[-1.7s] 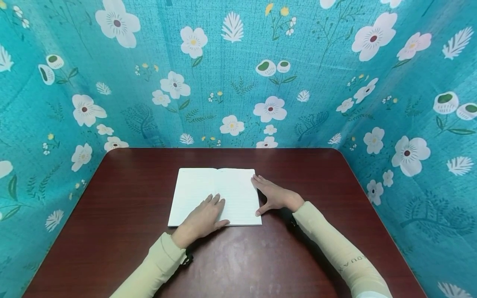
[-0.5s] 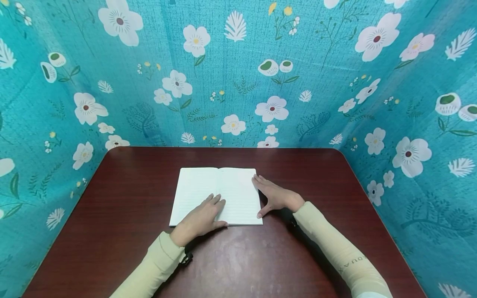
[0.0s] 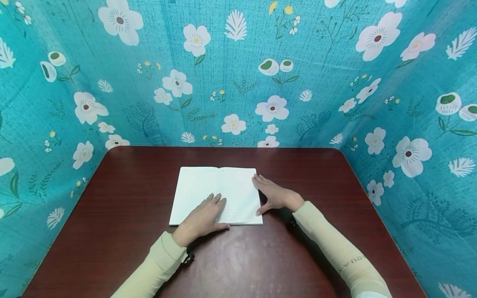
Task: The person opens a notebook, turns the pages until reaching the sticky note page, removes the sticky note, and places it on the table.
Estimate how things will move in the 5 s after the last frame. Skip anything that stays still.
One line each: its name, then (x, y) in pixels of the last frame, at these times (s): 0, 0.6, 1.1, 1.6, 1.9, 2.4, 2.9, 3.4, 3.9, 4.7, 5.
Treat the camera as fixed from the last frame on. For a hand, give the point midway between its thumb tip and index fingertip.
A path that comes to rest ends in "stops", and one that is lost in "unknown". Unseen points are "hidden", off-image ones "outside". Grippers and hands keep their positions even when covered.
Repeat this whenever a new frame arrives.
left hand: (231, 213) (231, 209) (234, 204) (239, 193) (234, 192) (225, 191) (212, 196) (205, 201) (196, 207) (184, 212) (182, 212)

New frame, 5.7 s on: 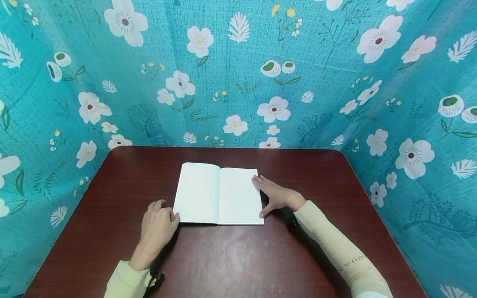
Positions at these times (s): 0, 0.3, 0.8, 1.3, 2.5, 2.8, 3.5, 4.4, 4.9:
left hand: (175, 220) (178, 222) (194, 201) (221, 201) (232, 210) stops

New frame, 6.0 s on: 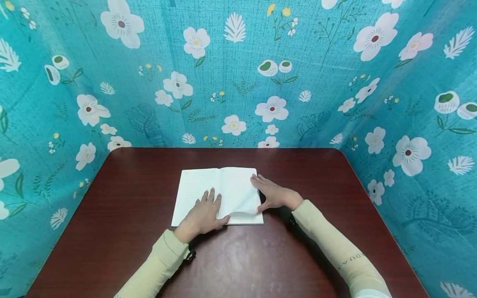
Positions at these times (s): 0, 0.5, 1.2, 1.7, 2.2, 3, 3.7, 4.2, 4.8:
left hand: (228, 206) (235, 201) (225, 199) (212, 193) (197, 204) (186, 211) (175, 221) stops

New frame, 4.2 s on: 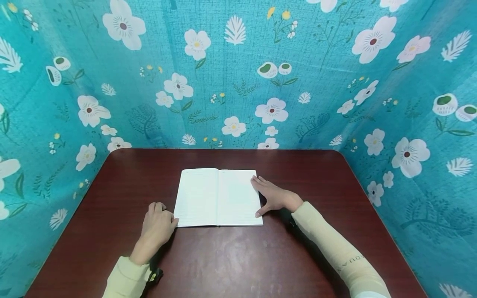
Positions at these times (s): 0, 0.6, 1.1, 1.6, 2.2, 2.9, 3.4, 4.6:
left hand: (177, 224) (176, 223) (183, 209) (198, 209) (217, 210) (224, 211) (231, 213) (240, 214)

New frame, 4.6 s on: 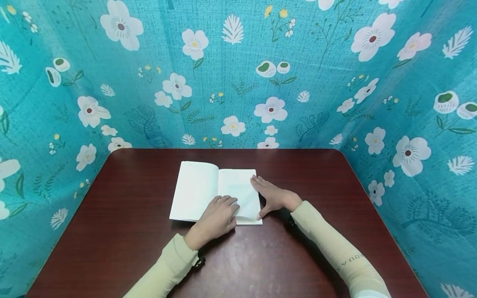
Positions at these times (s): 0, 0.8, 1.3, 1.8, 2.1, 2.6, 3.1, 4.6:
left hand: (239, 213) (249, 198) (243, 198) (231, 197) (221, 197) (200, 199) (184, 206) (174, 224)

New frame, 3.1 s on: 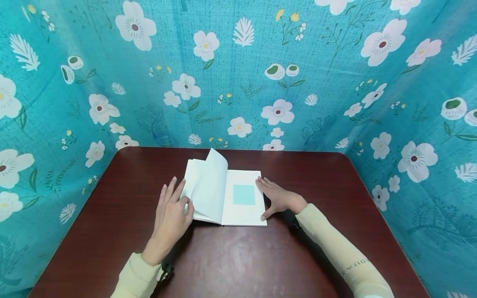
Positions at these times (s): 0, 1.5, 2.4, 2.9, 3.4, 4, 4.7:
left hand: (192, 204) (180, 223) (200, 208) (219, 200) (223, 196) stops

